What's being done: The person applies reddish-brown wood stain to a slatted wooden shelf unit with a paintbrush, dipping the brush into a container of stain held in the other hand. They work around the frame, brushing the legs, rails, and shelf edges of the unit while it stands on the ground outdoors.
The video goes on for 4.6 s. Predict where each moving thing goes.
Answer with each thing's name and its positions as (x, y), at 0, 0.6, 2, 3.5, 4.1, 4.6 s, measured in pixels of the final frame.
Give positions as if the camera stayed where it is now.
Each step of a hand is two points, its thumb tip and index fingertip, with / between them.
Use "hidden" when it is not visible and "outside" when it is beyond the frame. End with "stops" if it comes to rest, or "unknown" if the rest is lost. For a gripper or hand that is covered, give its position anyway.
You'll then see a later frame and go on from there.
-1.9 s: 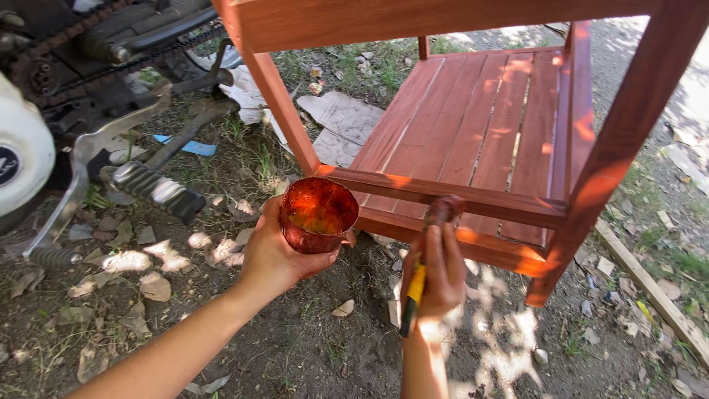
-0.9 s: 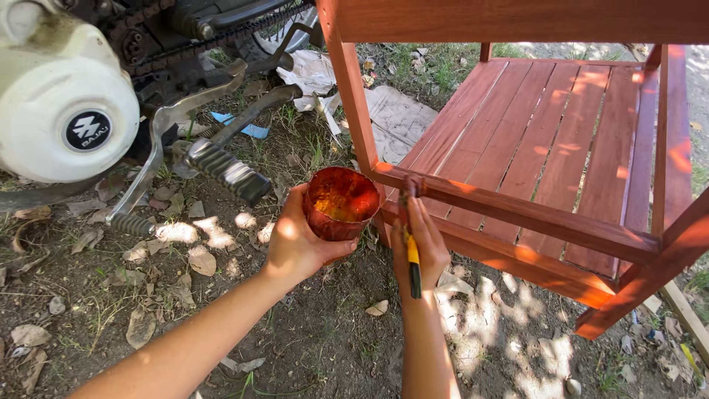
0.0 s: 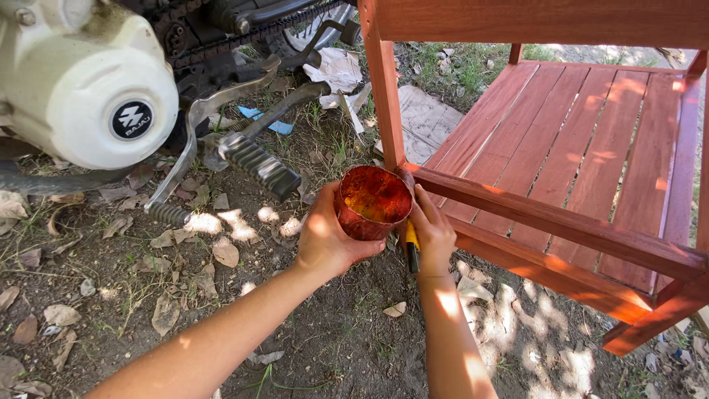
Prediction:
red-stained cup of wood stain: (373, 203) (353, 199) (346, 200) (327, 131) (363, 159) (365, 198)
paintbrush with yellow and black handle: (409, 225) (416, 230) (389, 223) (432, 115) (442, 132) (445, 116)
left hand: (383, 244)/(350, 185) (365, 242)/(332, 186) (357, 244)/(322, 186) (361, 176)/(316, 117) (385, 209)/(343, 145) (375, 241)/(337, 181)
right hand: (403, 208)/(406, 185) (414, 224)/(407, 200) (385, 212)/(390, 187) (428, 96)/(442, 85) (427, 118)/(446, 103) (421, 114)/(435, 89)

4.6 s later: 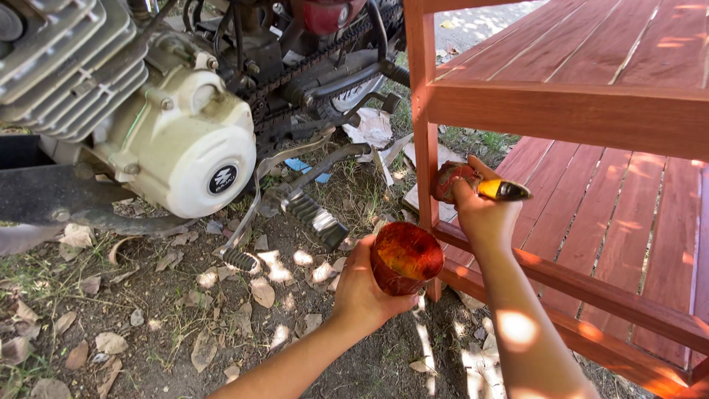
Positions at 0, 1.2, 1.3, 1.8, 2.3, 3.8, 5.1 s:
red-stained cup of wood stain: (405, 257) (398, 255) (393, 253) (394, 252) (403, 249) (462, 310) (545, 278)
paintbrush with yellow and black handle: (479, 186) (445, 205) (455, 196) (487, 203) (493, 171) (482, 314) (687, 262)
left hand: (414, 298)/(381, 239) (405, 290)/(373, 233) (400, 294)/(369, 238) (403, 291)/(371, 234) (412, 290)/(379, 235) (447, 329)/(452, 269) (538, 333)/(517, 250)
right hand: (457, 183)/(470, 162) (442, 204)/(452, 194) (444, 198)/(454, 191) (465, 194)/(474, 179) (483, 155)/(486, 146) (460, 322)/(463, 297) (640, 285)/(635, 263)

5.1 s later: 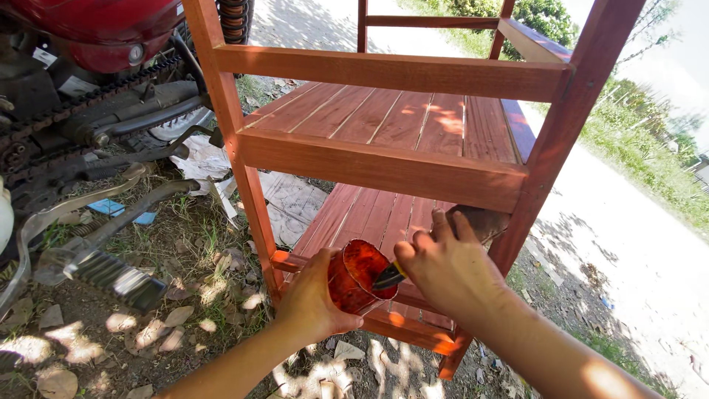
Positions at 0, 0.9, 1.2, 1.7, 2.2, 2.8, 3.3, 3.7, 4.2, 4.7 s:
red-stained cup of wood stain: (361, 277) (335, 286) (337, 293) (333, 292) (343, 283) (339, 286) (367, 285) (366, 285) (348, 305) (377, 332)
paintbrush with yellow and black handle: (438, 246) (438, 272) (426, 291) (437, 296) (439, 245) (468, 286) (491, 337) (510, 338) (465, 378) outside
left hand: (360, 324)/(340, 257) (336, 333)/(316, 267) (334, 341)/(317, 268) (331, 340)/(315, 273) (346, 332)/(327, 267) (342, 332)/(322, 269) (373, 336)/(353, 266) (371, 339)/(355, 263) (352, 361)/(341, 280) (379, 385)/(373, 311)
right hand: (416, 268)/(412, 253) (427, 284)/(417, 269) (414, 301)/(404, 280) (427, 309)/(420, 291) (421, 270)/(419, 254) (459, 320)/(443, 293) (485, 347)/(461, 329) (507, 355)/(484, 338) outside/(447, 377) outside

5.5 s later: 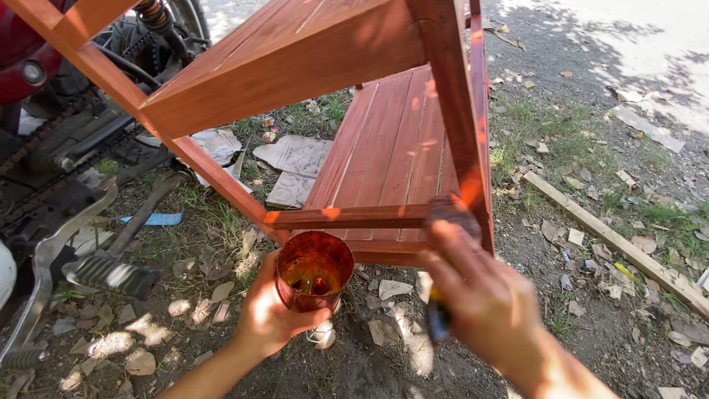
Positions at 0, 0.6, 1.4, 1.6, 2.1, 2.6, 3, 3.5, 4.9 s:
red-stained cup of wood stain: (314, 270) (295, 268) (283, 266) (275, 267) (265, 264) (263, 264) (263, 267) (251, 255) (255, 264)
paintbrush with yellow and black handle: (445, 266) (426, 213) (302, 187) (308, 190) (294, 180) (287, 145) (266, 164) (269, 157) (306, 197)
left hand: (326, 317)/(306, 253) (307, 302)/(277, 252) (298, 304)/(257, 256) (295, 304)/(253, 253) (282, 296)/(248, 253) (282, 296)/(243, 253) (286, 295)/(253, 253) (274, 286)/(234, 242) (276, 295)/(236, 254)
right hand: (430, 276)/(420, 255) (423, 222)/(413, 199) (287, 179)/(292, 168) (292, 174)/(294, 172) (285, 163)/(291, 147) (280, 126)/(281, 114) (253, 161)/(269, 138) (261, 151)/(270, 133) (297, 208)/(301, 185)

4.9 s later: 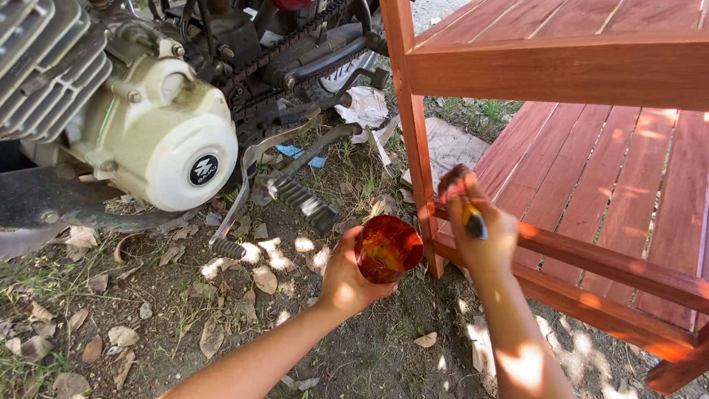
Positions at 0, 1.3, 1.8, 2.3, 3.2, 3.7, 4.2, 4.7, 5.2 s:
red-stained cup of wood stain: (388, 248) (381, 251) (373, 249) (367, 251) (380, 264) (394, 274) (401, 276) (388, 269) (396, 275)
paintbrush with yellow and black handle: (463, 203) (464, 260) (424, 287) (424, 289) (461, 290) (465, 293) (466, 293) (467, 294) (460, 291)
left hand: (398, 288)/(373, 231) (389, 290)/(359, 236) (383, 285)/(352, 233) (378, 287)/(350, 234) (388, 302)/(364, 248) (398, 312)/(375, 256) (407, 313)/(386, 259) (392, 305)/(370, 256) (398, 312)/(378, 256)
right hand: (449, 210)/(462, 188) (458, 250)/(463, 235) (442, 298)/(422, 254) (420, 290)/(412, 259) (470, 277)/(468, 266) (470, 270)/(472, 260) (469, 272)/(465, 265) (468, 271)/(472, 263) (457, 269)/(464, 260)

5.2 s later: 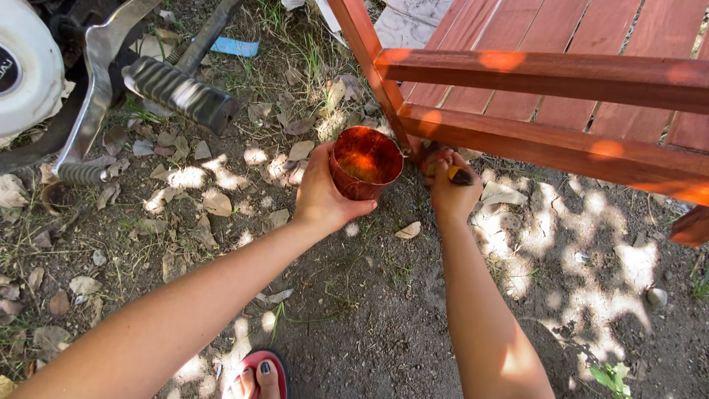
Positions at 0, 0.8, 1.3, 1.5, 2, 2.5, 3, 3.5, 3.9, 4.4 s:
red-stained cup of wood stain: (364, 163) (365, 185) (385, 184) (383, 187) (353, 173) (354, 178) (352, 176) (357, 173) (364, 166) (361, 163)
paintbrush with yellow and black handle: (445, 166) (470, 208) (380, 210) (382, 219) (481, 205) (450, 170) (448, 171) (448, 171) (455, 164) (442, 164)
left hand: (374, 204)/(340, 144) (360, 215)/(353, 154) (371, 202)/(370, 151) (359, 199)/(376, 157) (358, 214)/(329, 154) (362, 221)/(330, 155) (360, 221)/(327, 154) (363, 217)/(329, 151) (372, 214)/(338, 146) (370, 211)/(333, 144)
right hand: (438, 141)/(449, 129) (460, 202)/(458, 176) (372, 215)/(376, 184) (372, 224)/(374, 201) (492, 187)/(480, 183) (456, 136)/(461, 128) (454, 135)/(457, 129) (445, 143)/(453, 132) (447, 141)/(458, 128) (435, 139)/(447, 126)

